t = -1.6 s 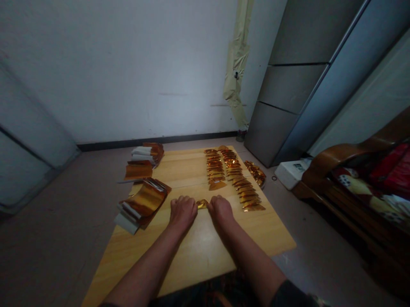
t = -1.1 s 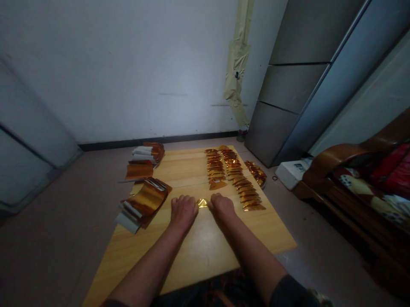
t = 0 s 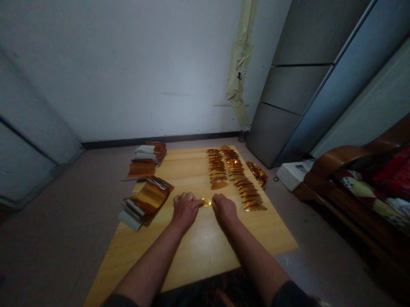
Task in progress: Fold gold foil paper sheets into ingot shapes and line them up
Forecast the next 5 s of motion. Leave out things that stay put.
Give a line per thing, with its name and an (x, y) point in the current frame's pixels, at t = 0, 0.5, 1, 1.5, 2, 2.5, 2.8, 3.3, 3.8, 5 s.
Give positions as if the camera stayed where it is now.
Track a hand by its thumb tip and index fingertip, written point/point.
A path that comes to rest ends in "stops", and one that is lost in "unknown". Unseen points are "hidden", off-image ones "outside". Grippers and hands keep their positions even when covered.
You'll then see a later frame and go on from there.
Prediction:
gold foil paper ingot: (206, 203) (207, 203) (202, 203) (202, 202) (202, 204) (205, 204) (205, 203) (199, 204) (199, 203) (194, 207)
left hand: (200, 203)/(205, 202) (200, 204)/(205, 201) (193, 205)/(204, 201) (193, 206)/(202, 201) (192, 207)/(202, 201) (192, 206)/(202, 201) (193, 207)/(203, 201) (192, 206)/(202, 200) (189, 208)/(201, 200) (190, 212)/(193, 212)
right hand: (213, 201)/(214, 202) (216, 200)/(212, 199) (209, 201)/(208, 201) (200, 204)/(207, 198) (211, 206)/(209, 202) (217, 204)/(213, 202) (224, 201)/(219, 200) (203, 203)/(205, 202) (199, 204)/(205, 199) (195, 207)/(203, 198)

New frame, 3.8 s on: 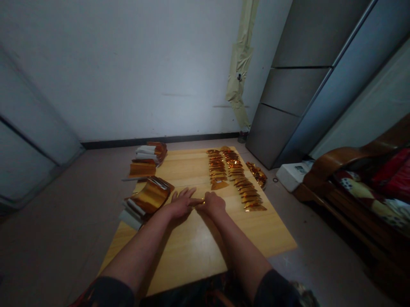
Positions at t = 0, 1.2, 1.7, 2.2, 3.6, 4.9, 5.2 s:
gold foil paper ingot: (199, 203) (194, 207) (197, 206) (204, 201) (209, 203) stops
left hand: (190, 208)/(201, 201) (190, 212)/(194, 212) (190, 212)/(195, 212) (200, 204)/(203, 203) (204, 205)/(205, 199) stops

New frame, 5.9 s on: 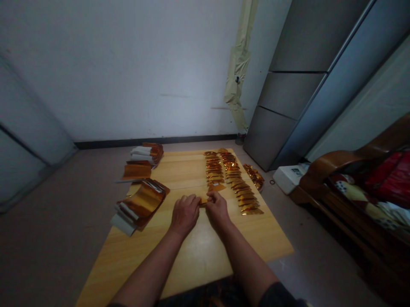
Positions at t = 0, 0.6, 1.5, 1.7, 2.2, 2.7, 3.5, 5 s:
folded gold foil piece with white patch: (217, 188) (217, 188) (217, 188) (217, 188) (217, 188) (217, 188) (217, 188) (203, 195)
left hand: (198, 206)/(201, 199) (198, 203)/(199, 202) (194, 201)/(196, 203) (192, 200)/(194, 204) (193, 201)/(195, 199) (193, 203)/(197, 201) (192, 203)/(196, 200) (194, 197)/(194, 192)

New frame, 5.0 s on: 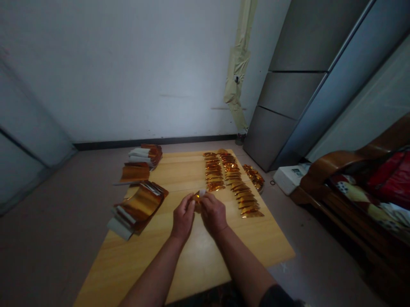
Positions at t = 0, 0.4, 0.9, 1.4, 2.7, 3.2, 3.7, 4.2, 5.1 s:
left hand: (193, 200)/(193, 194) (190, 201)/(191, 195) (191, 204)/(193, 198) (190, 205)/(193, 205) (192, 207)/(192, 208) (193, 207)/(193, 205) (195, 208)/(194, 205) (194, 208)/(194, 199) (191, 203)/(193, 200)
right hand: (201, 202)/(198, 202) (196, 211)/(192, 211) (207, 205)/(202, 204) (204, 208)/(202, 213) (206, 207)/(203, 206) (207, 207)/(203, 206) stops

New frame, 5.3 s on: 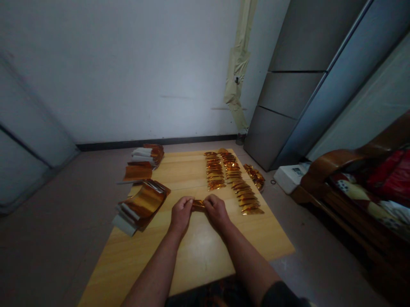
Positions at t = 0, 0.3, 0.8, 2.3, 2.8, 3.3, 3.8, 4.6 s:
gold foil paper ingot: (198, 205) (198, 205) (198, 205) (200, 202) (204, 203) (206, 202) (206, 202) (203, 205)
left hand: (193, 200)/(195, 199) (192, 200)/(193, 197) (190, 200)/(192, 198) (193, 199)/(194, 198) (196, 203)/(200, 201) stops
right hand: (206, 201)/(205, 206) (205, 203)/(204, 207) (205, 202)/(203, 207) (208, 199)/(206, 201) (213, 204)/(209, 198) (215, 204)/(211, 204) (214, 203)/(210, 202) (211, 199)/(208, 204)

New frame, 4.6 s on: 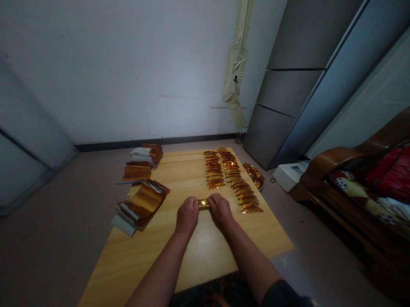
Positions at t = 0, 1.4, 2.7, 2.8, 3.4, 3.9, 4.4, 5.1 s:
gold foil paper ingot: (203, 204) (203, 205) (203, 204) (203, 206) (202, 204) (203, 203) (210, 205) (218, 191)
right hand: (210, 198)/(207, 204) (210, 200)/(207, 203) (209, 201)/(205, 204) (209, 201)/(206, 203) (209, 200)/(207, 203) (210, 199)/(208, 202) (218, 201)/(215, 204) (226, 188)/(225, 190)

